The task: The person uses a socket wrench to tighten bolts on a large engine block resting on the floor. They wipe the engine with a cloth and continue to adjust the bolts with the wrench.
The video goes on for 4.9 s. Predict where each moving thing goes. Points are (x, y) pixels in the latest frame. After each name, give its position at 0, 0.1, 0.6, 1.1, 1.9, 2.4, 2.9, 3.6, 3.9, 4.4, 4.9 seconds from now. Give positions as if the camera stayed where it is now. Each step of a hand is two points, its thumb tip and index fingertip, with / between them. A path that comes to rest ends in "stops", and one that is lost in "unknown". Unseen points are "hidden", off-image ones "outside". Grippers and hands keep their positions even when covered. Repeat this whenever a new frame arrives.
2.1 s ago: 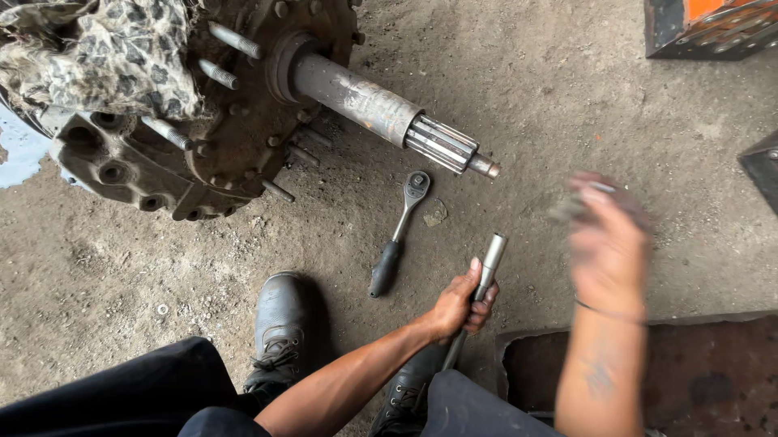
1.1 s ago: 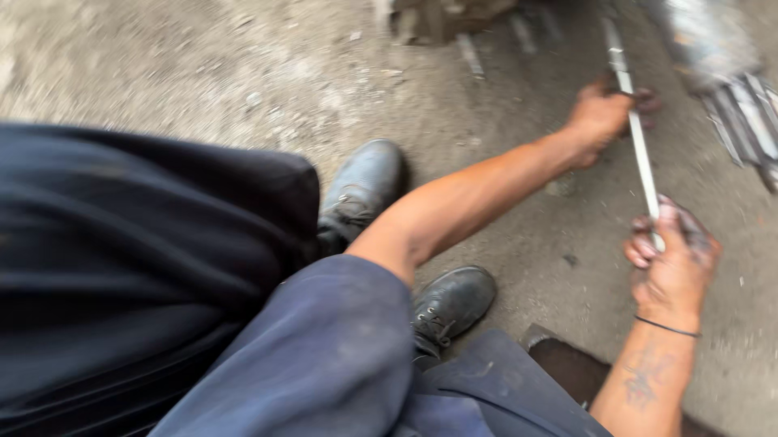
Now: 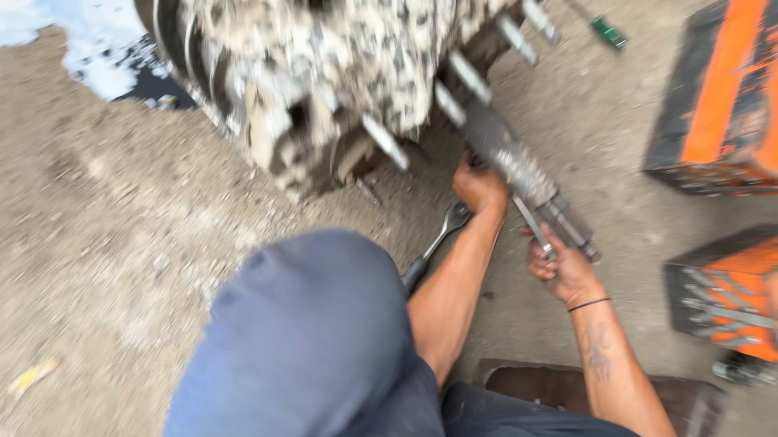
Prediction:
long steel socket extension bar: (515, 203) (516, 195) (518, 185) (521, 176) (513, 177) (513, 182) (513, 182) (518, 176) (520, 177) stops
left hand: (480, 153)/(469, 139) (482, 151)/(471, 138) (507, 152)/(509, 155) (522, 130)/(511, 156) (516, 166)/(502, 184) (511, 170)/(487, 169) (521, 173)/(494, 167) (514, 155)/(496, 155) (513, 166)/(493, 163) (505, 159)/(494, 158) (492, 143)/(493, 151)
right hand: (542, 224)/(522, 231) (541, 223)/(524, 229) (558, 223)/(564, 200) (549, 216)/(533, 215) (553, 227)/(556, 212) (556, 234)/(552, 225) (553, 231)/(546, 228) (569, 227)/(562, 214) (570, 221)/(565, 215) (574, 221)/(574, 213) (559, 231)/(558, 227)

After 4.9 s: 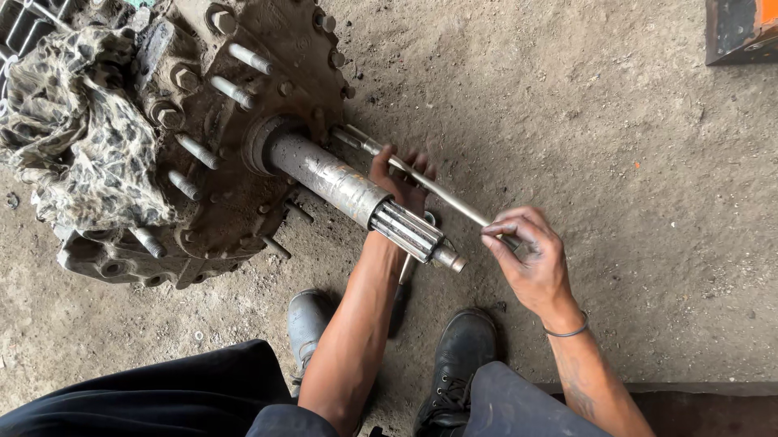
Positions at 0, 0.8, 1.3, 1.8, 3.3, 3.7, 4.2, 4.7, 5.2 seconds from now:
long steel socket extension bar: (428, 185) (502, 262) (508, 256) (505, 239) (433, 134) (441, 144) (441, 133) (457, 136) (455, 140)
small steel bolt: hidden (496, 149) (586, 199) (550, 241) hidden hidden hidden hidden hidden
left hand: (389, 148)/(405, 151) (491, 241)/(505, 276) (538, 240)/(531, 250) (543, 228)/(539, 242) (406, 105)/(421, 111) (434, 96)/(437, 131) (467, 126)/(475, 139) (482, 138)/(488, 135) (468, 141)/(482, 134)
right hand: (487, 238)/(487, 231) (503, 168)/(492, 165) (578, 214)/(572, 205) (548, 251)/(548, 244) (501, 180)/(495, 171) (511, 181)/(509, 160) (517, 203)/(510, 155) (531, 210)/(540, 176) (526, 195)/(531, 173)

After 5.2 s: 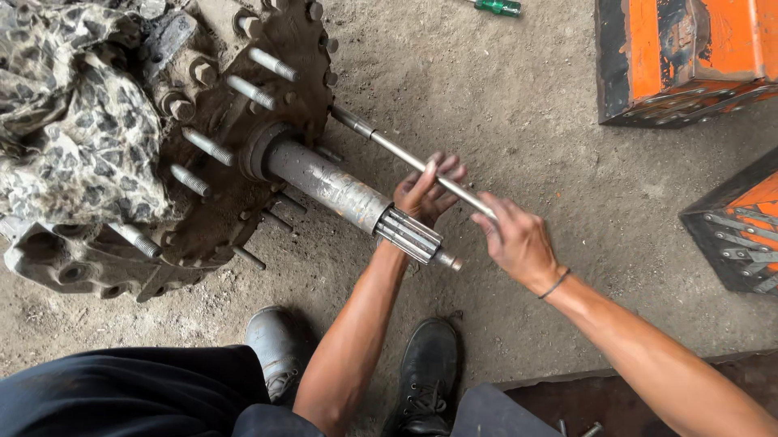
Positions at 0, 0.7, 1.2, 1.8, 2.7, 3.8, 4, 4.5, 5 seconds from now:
long steel socket extension bar: (419, 165) (417, 169) (420, 171) (419, 170) (425, 160) (422, 170) (425, 169) (415, 171) (443, 221)
left hand: (433, 166)/(440, 162) (429, 157)/(434, 157) (430, 163)/(432, 156) (428, 159)/(427, 165) (426, 161)/(425, 160) (427, 161)/(428, 146) (417, 148)/(424, 154) (381, 136)/(397, 147) (420, 187)/(441, 225)
right hand: (478, 211)/(479, 195) (489, 215)/(484, 192) (480, 227)/(474, 211) (489, 221)/(485, 201) (505, 211)/(498, 194) (496, 217)/(486, 212) (495, 222)/(492, 212) (485, 235)/(487, 227) (506, 172)/(496, 174)

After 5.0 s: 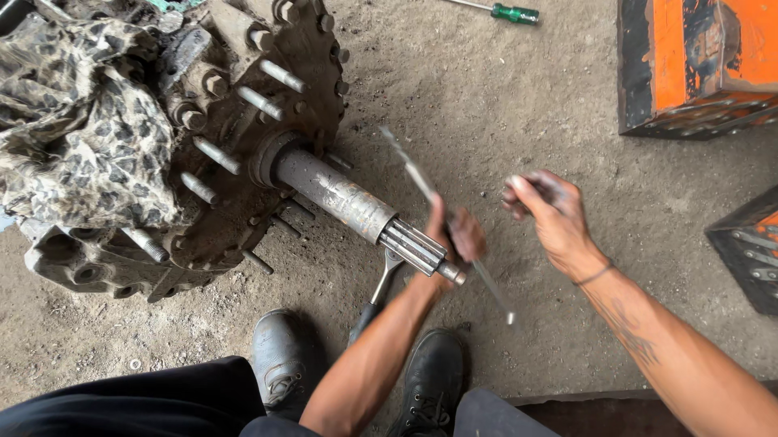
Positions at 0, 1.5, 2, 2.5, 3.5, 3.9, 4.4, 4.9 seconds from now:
long steel socket extension bar: (452, 231) (417, 148) (425, 141) (423, 147) (453, 164) (459, 150) stops
left hand: (431, 196)/(450, 235) (397, 131)/(394, 110) (423, 131)/(430, 135) (436, 158)/(449, 137) (442, 151)/(451, 153) (439, 142)/(446, 141) (441, 140)/(448, 136) (456, 149)/(461, 147)
right hand: (517, 185)/(508, 186) (486, 207)/(474, 193) (493, 201)/(490, 169) (491, 203)/(491, 191) (481, 204)/(485, 189) (492, 198)/(496, 171) (492, 197)/(500, 168) (505, 189)/(496, 200)

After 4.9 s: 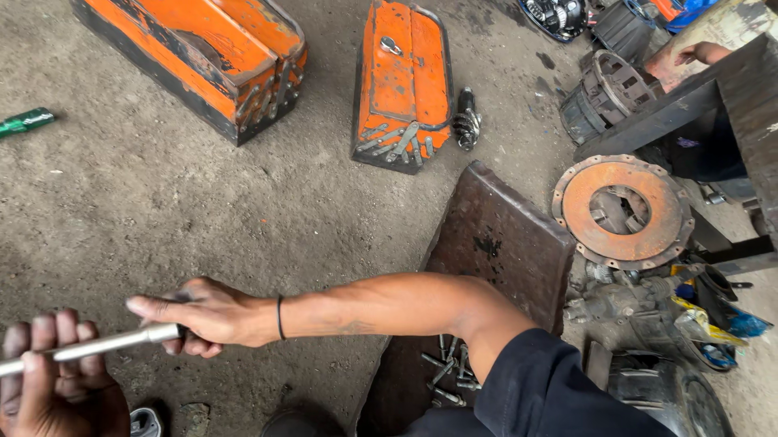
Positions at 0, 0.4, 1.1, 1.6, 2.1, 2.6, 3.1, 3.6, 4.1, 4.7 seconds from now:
long steel socket extension bar: (49, 357) (41, 358) (11, 355) (7, 356) (3, 362) outside stops
left hand: (34, 356)/(40, 348) (29, 361)/(26, 345) (14, 353)/(32, 342) (13, 342)/(33, 333) (8, 351)/(15, 336) (18, 357)/(19, 336) (13, 355)/(30, 332) (28, 353)/(42, 338) (11, 355)/(44, 324) (39, 348)/(60, 341)
right hand: (147, 326)/(159, 336) (147, 334)/(150, 330) (137, 343)/(137, 319) (146, 335)/(143, 322) (159, 333)/(157, 315) (168, 323)/(166, 321) (165, 332)/(154, 324) (165, 325)/(163, 315) (166, 336)/(162, 326) (167, 337)/(159, 326)

